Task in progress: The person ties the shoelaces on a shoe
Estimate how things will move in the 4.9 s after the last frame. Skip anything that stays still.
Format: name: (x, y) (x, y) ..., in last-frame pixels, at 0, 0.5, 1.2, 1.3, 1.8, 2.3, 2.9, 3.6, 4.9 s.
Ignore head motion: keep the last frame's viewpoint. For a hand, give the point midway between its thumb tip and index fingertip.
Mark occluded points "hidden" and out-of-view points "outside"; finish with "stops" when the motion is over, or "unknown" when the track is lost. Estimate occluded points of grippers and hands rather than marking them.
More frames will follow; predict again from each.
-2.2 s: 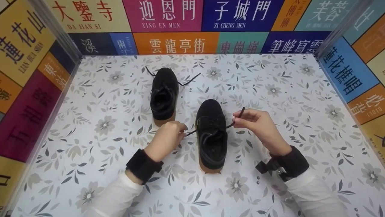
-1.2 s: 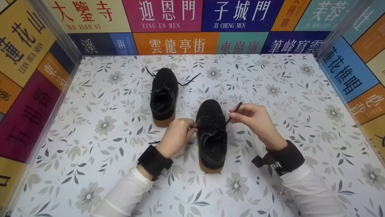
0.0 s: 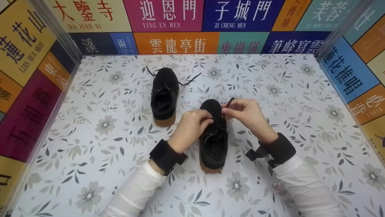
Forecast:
left hand: (216, 117) (221, 115) (224, 114) (224, 114) (222, 113) (222, 110) (221, 111) (221, 112) (216, 111)
right hand: (225, 107) (222, 106) (220, 106) (220, 106) (219, 105) (219, 103) (220, 105) (223, 115) (220, 115)

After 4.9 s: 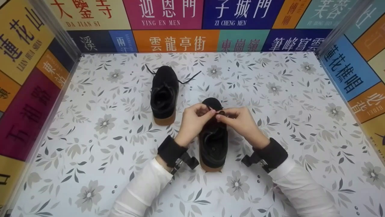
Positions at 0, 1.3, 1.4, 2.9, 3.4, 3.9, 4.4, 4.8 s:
black shoelace: (216, 115) (209, 118) (209, 118) (209, 117) (210, 116) (210, 116) (212, 115) (214, 115)
left hand: (217, 109) (190, 117) (189, 118) (204, 117) (206, 115) (207, 113) (211, 112) (214, 111)

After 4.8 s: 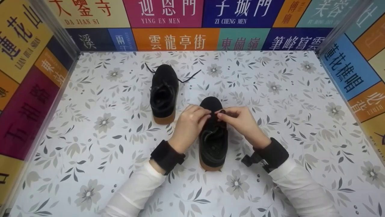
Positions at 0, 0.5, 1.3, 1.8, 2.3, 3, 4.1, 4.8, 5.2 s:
left hand: (214, 110) (218, 110) (220, 110) (221, 113) (223, 115) (218, 111) (221, 112) stops

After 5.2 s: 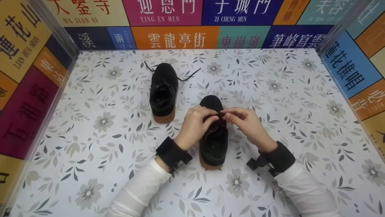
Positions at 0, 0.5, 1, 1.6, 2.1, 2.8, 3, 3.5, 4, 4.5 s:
left hand: (222, 112) (222, 112) (222, 111) (223, 112) (225, 111) (222, 113) (222, 113) (219, 114) (213, 116) (206, 119)
right hand: (227, 111) (225, 115) (224, 115) (225, 117) (225, 117) (225, 116) (225, 116) (228, 116) (232, 117) (236, 118)

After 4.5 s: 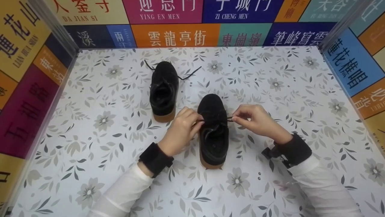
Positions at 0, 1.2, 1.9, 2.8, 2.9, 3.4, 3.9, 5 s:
black shoe with tan sole: (214, 131) (214, 131) (214, 131) (214, 131) (214, 131) (214, 131) (214, 131) (221, 122)
left hand: (207, 118) (201, 120) (207, 119) (196, 121) (196, 121) (202, 122) (200, 128) (216, 124)
right hand: (236, 117) (236, 119) (237, 120) (241, 124) (241, 124) (237, 124) (233, 125) (233, 122)

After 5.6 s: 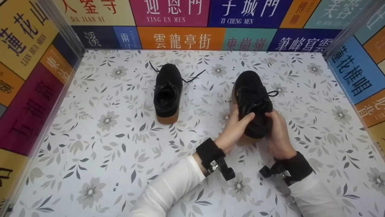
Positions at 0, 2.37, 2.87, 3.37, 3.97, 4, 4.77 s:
black shoe with tan sole: (252, 106) hidden (284, 91) stops
left hand: (250, 104) (249, 111) (215, 107) (165, 91) (154, 87) (155, 87) (162, 88)

